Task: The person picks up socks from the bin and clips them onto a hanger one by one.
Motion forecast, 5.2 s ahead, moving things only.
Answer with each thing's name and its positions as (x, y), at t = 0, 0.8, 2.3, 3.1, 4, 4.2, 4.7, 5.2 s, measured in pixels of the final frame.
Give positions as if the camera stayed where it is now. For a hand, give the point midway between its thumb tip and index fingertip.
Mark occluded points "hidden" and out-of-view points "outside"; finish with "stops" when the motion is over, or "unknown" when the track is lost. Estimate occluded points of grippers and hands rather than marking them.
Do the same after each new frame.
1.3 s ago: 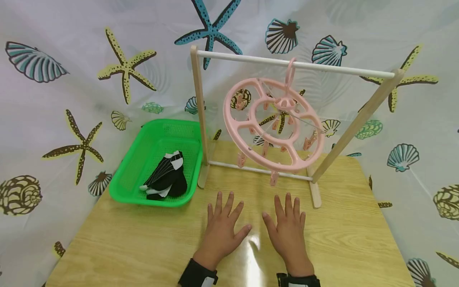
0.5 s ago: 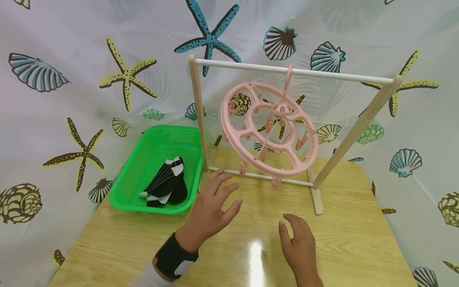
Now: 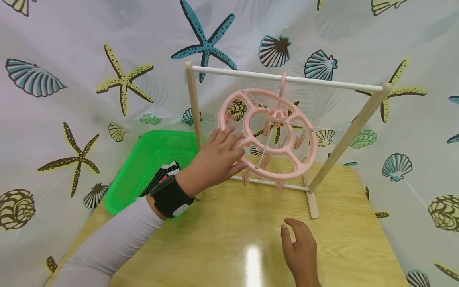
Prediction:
pink round clip hanger: (268, 133) (273, 145) (272, 143) (261, 141) (265, 142) stops
black striped sock with white cuff: (161, 175) (161, 175) (161, 175) (161, 175) (169, 174) (172, 171) (197, 165) (227, 196)
left hand: (246, 158) (237, 165) (236, 169) (180, 152) (169, 168) (172, 162) (196, 169) (227, 198)
right hand: (282, 219) (279, 181) (275, 189) (271, 189) (272, 190) (272, 190) (273, 188) (269, 188)

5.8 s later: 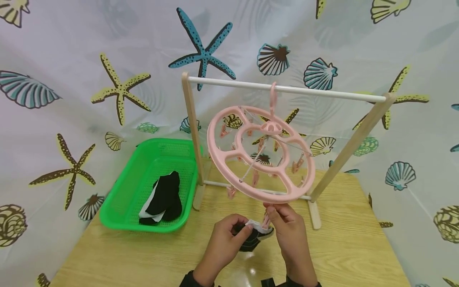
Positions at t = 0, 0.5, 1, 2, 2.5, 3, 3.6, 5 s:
pink round clip hanger: (263, 152) (265, 152) (260, 151) (267, 151) (271, 155) (271, 158) (270, 160) (269, 156)
black striped sock with white cuff: (253, 236) (254, 238) (251, 238) (234, 215) stops
left hand: (253, 221) (256, 220) (251, 216) (255, 194) (249, 196) (243, 197) (239, 196) (213, 177)
right hand: (266, 202) (262, 203) (261, 203) (258, 206) (280, 209) (312, 196) (293, 201) (278, 213)

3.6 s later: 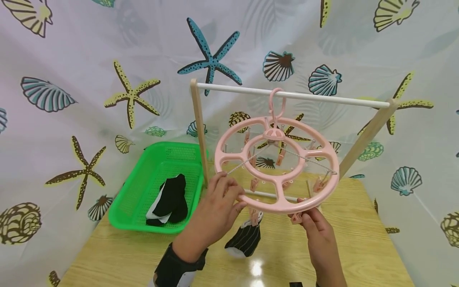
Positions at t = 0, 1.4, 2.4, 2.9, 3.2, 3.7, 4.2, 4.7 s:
plain black sock: (171, 195) (171, 195) (175, 195) (175, 196) (176, 195) (174, 185) (204, 206) (257, 235)
left hand: (245, 198) (220, 179) (177, 184) (173, 184) (177, 185) (181, 173) (210, 199) (255, 227)
right hand: (298, 203) (284, 215) stops

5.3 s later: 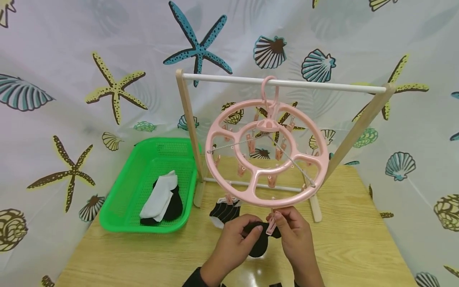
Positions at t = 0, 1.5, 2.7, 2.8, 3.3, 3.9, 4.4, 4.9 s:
plain black sock: (259, 238) (244, 222) stops
left hand: (263, 221) (257, 197) (248, 196) (247, 196) (245, 194) (243, 195) (242, 194) (214, 183)
right hand: (273, 209) (265, 210) (294, 195) (293, 198) (293, 209) (282, 209) (285, 206) (287, 207)

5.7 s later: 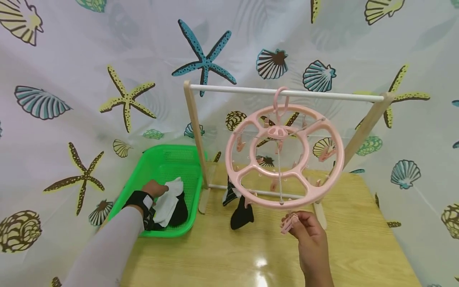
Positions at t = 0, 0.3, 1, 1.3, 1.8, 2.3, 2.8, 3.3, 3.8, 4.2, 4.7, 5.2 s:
plain white sock: (167, 203) (171, 202) (172, 202) (171, 201) (172, 200) (180, 200) (241, 221) (265, 229) (265, 231) (261, 234) stops
left hand: (169, 185) (172, 188) (173, 185) (170, 184) (177, 177) (183, 183) (238, 212) (265, 221) (267, 219) (260, 217) (256, 202) (256, 198)
right hand: (291, 212) (291, 213) (288, 212) (287, 212) (287, 212) (287, 213) (286, 212) (283, 212) (282, 210) (279, 209) stops

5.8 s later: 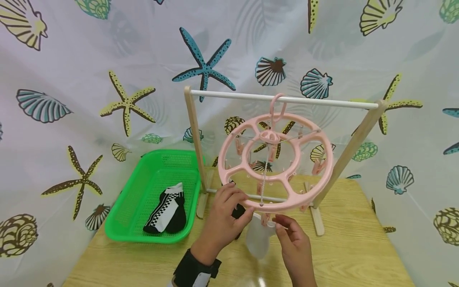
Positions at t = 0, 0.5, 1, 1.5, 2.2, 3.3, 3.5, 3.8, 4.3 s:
pink round clip hanger: (274, 160) (270, 162) (269, 164) (265, 163) (267, 164) (266, 161) (269, 160) (274, 158) (278, 158)
left hand: (251, 202) (246, 201) (242, 199) (237, 197) (234, 196) (234, 199) (233, 196) (215, 195) (175, 188)
right hand: (274, 215) (286, 218) (312, 205) (294, 195) (292, 207) (290, 211) stops

